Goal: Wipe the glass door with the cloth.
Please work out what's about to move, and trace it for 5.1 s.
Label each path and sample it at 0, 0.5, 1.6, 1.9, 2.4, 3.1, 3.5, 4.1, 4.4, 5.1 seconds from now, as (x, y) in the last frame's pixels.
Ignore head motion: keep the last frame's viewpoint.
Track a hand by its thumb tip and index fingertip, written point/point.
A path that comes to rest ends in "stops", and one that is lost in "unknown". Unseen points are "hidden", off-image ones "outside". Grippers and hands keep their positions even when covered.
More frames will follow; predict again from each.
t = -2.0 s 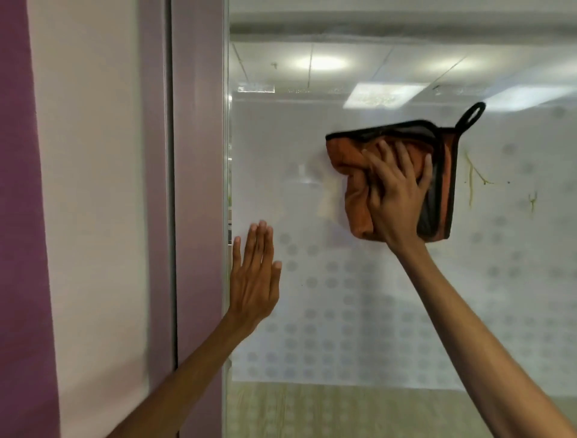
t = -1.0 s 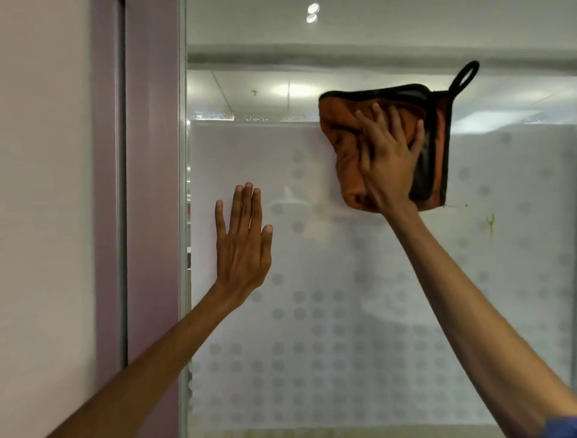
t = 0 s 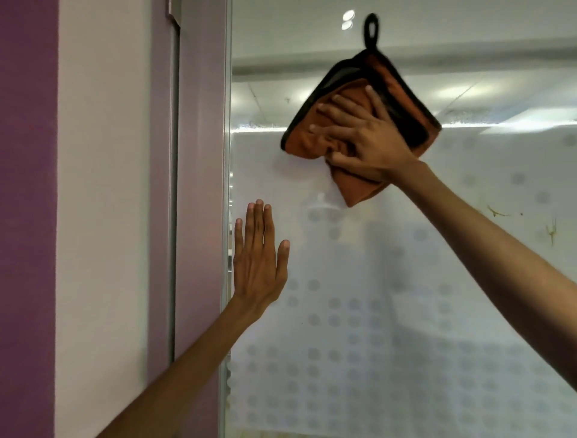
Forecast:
orange cloth with black trim: (362, 125) (438, 159) (536, 195) (507, 199) (540, 213) (572, 175) outside (539, 131) outside (534, 185)
left hand: (282, 239)/(265, 207) (325, 230)/(309, 198) (372, 214)/(361, 179) (400, 216)/(390, 182) (420, 216)/(405, 183) (453, 216)/(439, 180) (453, 216)/(445, 179) (434, 222)/(421, 185) (433, 223)/(417, 187) (387, 231)/(371, 198)
right hand: (329, 153)/(315, 128) (398, 162)/(401, 130) (489, 191)/(499, 161) (459, 208)/(462, 174) (492, 221)/(493, 187) (524, 175)/(537, 140) outside (498, 143)/(491, 113) outside (490, 172)/(506, 142)

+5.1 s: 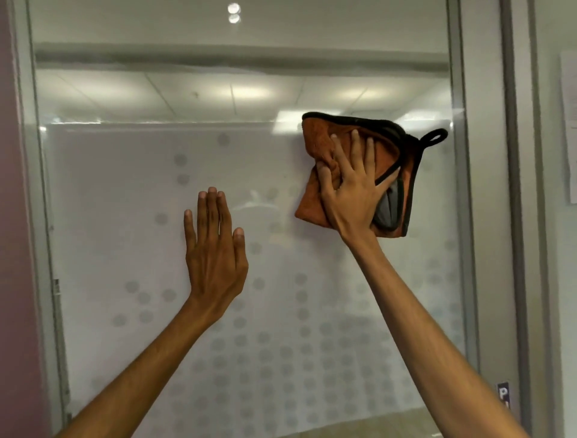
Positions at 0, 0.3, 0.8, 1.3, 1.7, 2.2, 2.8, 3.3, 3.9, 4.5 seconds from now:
orange cloth with black trim: (359, 175) (304, 129) (160, 108) (141, 162) (168, 205) (253, 183) (267, 238) (187, 296) (186, 360) (254, 384)
left hand: (233, 228)/(214, 195) (168, 220)/(146, 187) (90, 242)/(65, 207) (60, 268)/(36, 234) (73, 267)/(54, 231) (132, 231)/(108, 196) (115, 250)/(95, 217) (86, 298)/(64, 266) (121, 354)/(116, 339) (206, 397)/(207, 372)
right hand: (324, 164)/(336, 136) (265, 119)/(273, 91) (106, 109)/(105, 78) (90, 172)/(88, 140) (125, 213)/(123, 179) (218, 185)/(225, 154) (234, 227)/(257, 201) (155, 306)/(161, 268) (160, 374)/(172, 329) (277, 379)/(288, 350)

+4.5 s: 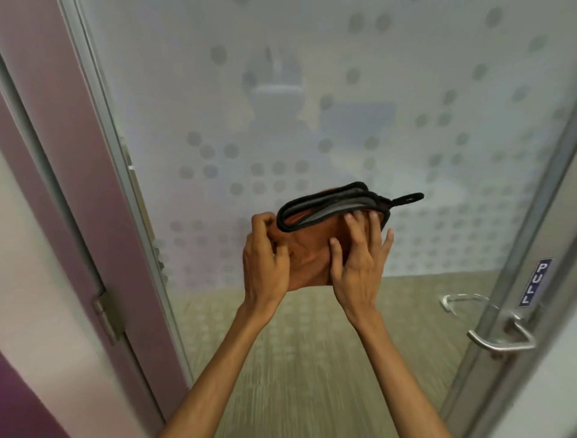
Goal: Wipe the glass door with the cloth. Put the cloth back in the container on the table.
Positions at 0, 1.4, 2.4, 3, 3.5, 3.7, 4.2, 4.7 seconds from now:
orange cloth with black trim: (320, 237) (425, 394) hidden hidden hidden hidden hidden hidden
left hand: (278, 243)/(279, 221) (413, 370)/(366, 311) outside unknown
right hand: (337, 236)/(352, 212) (470, 402)/(466, 395) unknown

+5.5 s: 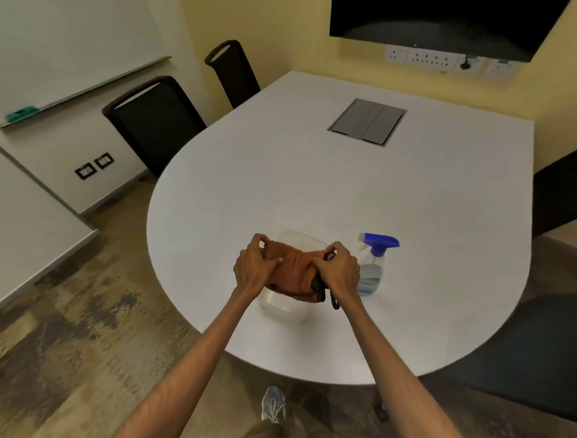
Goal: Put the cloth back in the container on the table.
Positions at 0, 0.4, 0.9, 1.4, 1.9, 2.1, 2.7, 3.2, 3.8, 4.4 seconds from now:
orange cloth with black trim: (295, 272) (283, 282) (286, 290) (285, 290) (288, 291) (283, 288) stops
clear spray bottle with blue trigger head: (372, 266) (372, 266) (372, 266) (372, 266) (372, 266) (372, 266) (365, 257) (313, 221) (300, 244) (293, 237)
left hand: (283, 258)/(270, 244) (269, 275)/(267, 257) (261, 274)/(267, 269) (268, 274)/(271, 262) (291, 266)/(296, 258) (336, 270)/(335, 249) (361, 259)/(359, 247) (310, 227)/(310, 215) (299, 245)/(303, 240) (277, 239)/(275, 226)
right hand: (316, 257)/(326, 256) (290, 279)/(309, 276) (313, 284)/(306, 287) (309, 285)/(304, 286) (346, 269)/(354, 273) (368, 266)/(390, 266) (361, 251)/(376, 244) (307, 212)/(320, 206) (298, 233)/(310, 228) (297, 234)/(313, 231)

